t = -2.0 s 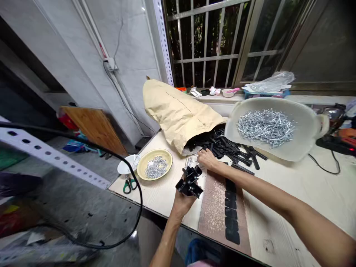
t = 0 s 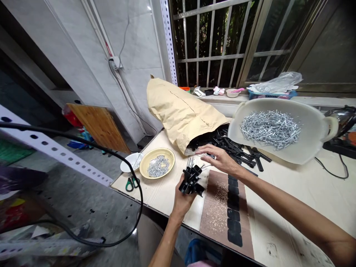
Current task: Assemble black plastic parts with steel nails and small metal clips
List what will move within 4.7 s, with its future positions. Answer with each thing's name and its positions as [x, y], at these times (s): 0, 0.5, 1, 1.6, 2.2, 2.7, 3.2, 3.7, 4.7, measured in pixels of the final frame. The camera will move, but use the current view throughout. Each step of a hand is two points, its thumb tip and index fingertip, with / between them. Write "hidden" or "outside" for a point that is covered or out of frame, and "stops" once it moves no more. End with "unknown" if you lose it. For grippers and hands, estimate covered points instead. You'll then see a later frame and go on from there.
bunch of black plastic parts: [192, 180] [184, 174] [189, 173] [185, 174] [176, 175] [185, 176] [174, 177] [175, 174] [193, 173]
left hand: [198, 186]/[193, 175] [195, 181]/[189, 174] [194, 183]/[191, 176] [194, 183]/[189, 174] [190, 178]/[186, 172] [198, 185]/[193, 177] [188, 184]/[186, 184] [188, 182]/[185, 182] [198, 185]/[195, 177]
right hand: [201, 160]/[195, 156] [202, 155]/[201, 155] [194, 162]/[198, 164] [193, 161]/[189, 156] [200, 161]/[197, 156] [190, 162]/[189, 152] [193, 157]/[196, 160] unknown

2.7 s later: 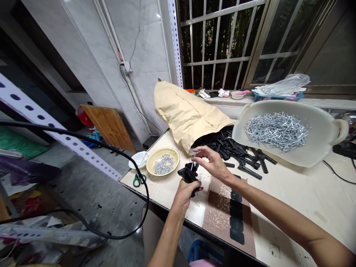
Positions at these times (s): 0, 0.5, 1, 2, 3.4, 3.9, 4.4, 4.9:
bunch of black plastic parts: [189, 174] [179, 174] [180, 171] [197, 172] [203, 159] [210, 155] [213, 158] [184, 158]
left hand: [201, 183]/[197, 176] [192, 181]/[190, 181] [192, 180]/[189, 179] [202, 183]/[199, 175] [209, 164]/[208, 158] [210, 162]/[205, 151] unknown
right hand: [195, 160]/[193, 151] [198, 157]/[200, 160] unknown

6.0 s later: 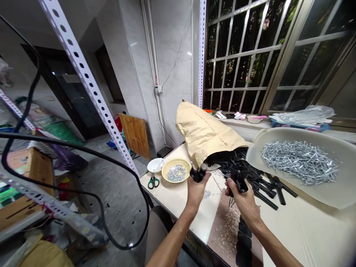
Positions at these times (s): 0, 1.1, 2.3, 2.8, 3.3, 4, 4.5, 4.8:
bunch of black plastic parts: [197, 174] [235, 188] [242, 184] [254, 187] [251, 187] stops
black plastic part with steel nail: hidden hidden hidden hidden hidden [277, 204] [282, 212] [283, 212]
left hand: [208, 170]/[206, 172] [260, 210]/[251, 199] [237, 181]/[244, 179] [251, 185]/[261, 178] [258, 213]/[275, 204] [218, 190]/[218, 193] [231, 185]/[228, 187] [236, 186]/[234, 187]
right hand: [229, 179]/[230, 177] [244, 182]/[234, 178] [261, 161]/[253, 157] [279, 177]/[271, 177] unknown

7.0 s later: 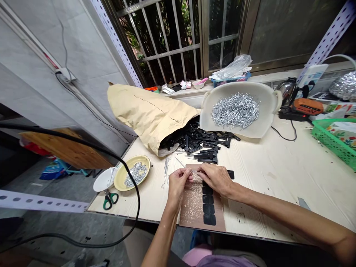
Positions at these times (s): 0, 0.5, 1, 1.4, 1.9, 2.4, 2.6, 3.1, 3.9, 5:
black plastic part with steel nail: [229, 174] [231, 172] [234, 172] [234, 174] [236, 174] [235, 177] [236, 176] [235, 176] [238, 173] [236, 182]

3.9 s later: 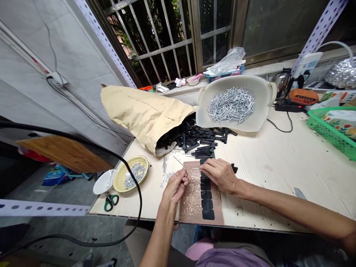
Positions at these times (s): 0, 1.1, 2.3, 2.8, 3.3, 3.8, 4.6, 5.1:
black plastic part with steel nail: [233, 168] [231, 176] [226, 173] [228, 175] [233, 173] [239, 176] [237, 172] [242, 179]
left hand: [188, 170]/[187, 172] [195, 168]/[193, 167] [190, 169]/[190, 169] [191, 169]/[190, 169] [181, 167]/[189, 167] [183, 176]/[184, 172] [184, 176]/[186, 172] [184, 178]/[187, 174]
right hand: [203, 170]/[201, 170] [201, 170]/[201, 170] [198, 170]/[200, 172] [199, 170]/[199, 173] [203, 169]/[204, 170] [213, 179]/[214, 183] [212, 180]/[213, 185] [211, 182]/[213, 183]

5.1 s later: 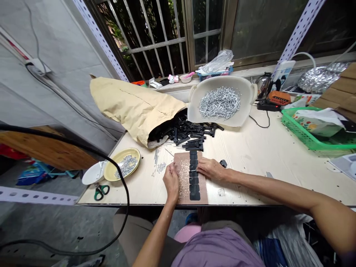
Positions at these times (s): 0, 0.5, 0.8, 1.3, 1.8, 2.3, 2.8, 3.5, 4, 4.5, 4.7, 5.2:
black plastic part with steel nail: [222, 163] [223, 172] [234, 163] stops
black plastic part with steel nail: hidden hidden [185, 145] [187, 139] [203, 152] [205, 152] [206, 154] [208, 156] [210, 158] [218, 157] [224, 154] [224, 149]
left hand: [173, 165]/[176, 162] [172, 166]/[174, 163] [171, 167]/[174, 164] [165, 161]/[168, 160] [168, 157]/[169, 158] [171, 155]/[172, 155] [173, 155]/[174, 155] [176, 155]/[177, 156] [178, 157]/[179, 158] [181, 155]/[184, 158] [179, 156]/[182, 163] [179, 159]/[181, 165]
right hand: [198, 168]/[199, 170] [205, 164]/[207, 164] [182, 147]/[186, 148] [183, 138]/[182, 139] [180, 152]/[177, 151] [179, 155]/[176, 154] [180, 155]/[181, 155] [183, 155]/[185, 157] [184, 156]/[188, 160] [193, 155]/[194, 158] [199, 154]/[200, 156] [202, 161]/[204, 166]

